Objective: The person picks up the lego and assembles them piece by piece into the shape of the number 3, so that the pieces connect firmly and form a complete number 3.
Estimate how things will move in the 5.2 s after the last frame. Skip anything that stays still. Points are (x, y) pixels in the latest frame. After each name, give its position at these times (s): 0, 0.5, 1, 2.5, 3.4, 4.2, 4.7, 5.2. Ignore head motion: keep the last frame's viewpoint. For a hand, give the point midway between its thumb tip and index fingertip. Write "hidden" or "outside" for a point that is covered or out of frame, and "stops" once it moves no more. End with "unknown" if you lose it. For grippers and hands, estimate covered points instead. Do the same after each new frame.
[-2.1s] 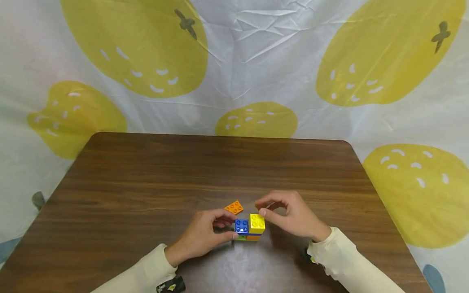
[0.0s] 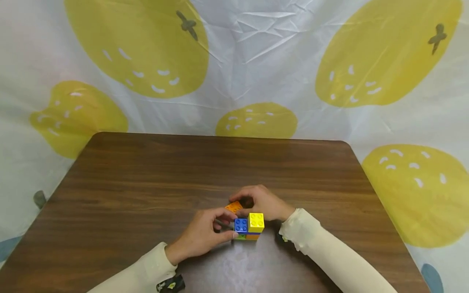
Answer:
flat orange lego plate: (234, 208) (234, 208) (234, 207) (240, 196) (247, 202) (247, 213) (243, 209) (239, 205)
multicolored lego assembly: (248, 228) (248, 228) (248, 228) (248, 228) (247, 227) (244, 227) (240, 223) (238, 220)
left hand: (240, 222) (240, 222) (240, 222) (240, 222) (240, 222) (237, 219) (233, 215) (231, 212)
right hand: (235, 203) (236, 205) (236, 204) (245, 195) (251, 201) (252, 210) (248, 208) (245, 204)

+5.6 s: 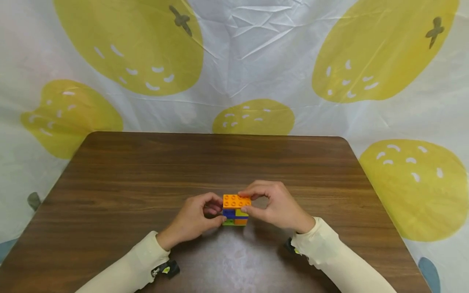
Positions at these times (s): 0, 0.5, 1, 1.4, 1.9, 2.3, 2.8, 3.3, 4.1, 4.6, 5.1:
flat orange lego plate: (237, 201) (236, 203) (236, 203) (236, 203) (236, 203) (237, 203) (237, 203) (236, 203) (236, 197) (235, 186) (234, 184)
left hand: (229, 209) (228, 208) (229, 207) (229, 207) (228, 208) (229, 209) (228, 209) (227, 209) (228, 207) (228, 201) (227, 196)
right hand: (242, 200) (241, 201) (241, 202) (242, 201) (244, 201) (247, 202) (248, 206) (247, 207) (247, 202) (248, 193) (247, 192)

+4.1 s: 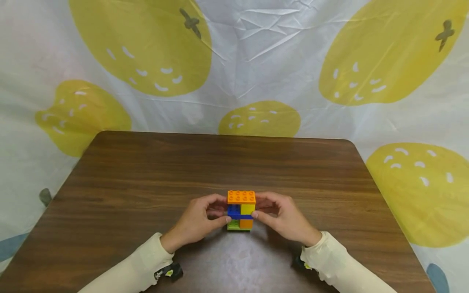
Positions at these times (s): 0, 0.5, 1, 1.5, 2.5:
flat orange lego plate: (241, 197) (241, 187) stops
multicolored lego assembly: (240, 216) (241, 210) (241, 208) (239, 205) (240, 204)
left hand: (234, 207) (234, 201) (233, 196) stops
right hand: (253, 203) (254, 194) (253, 193) stops

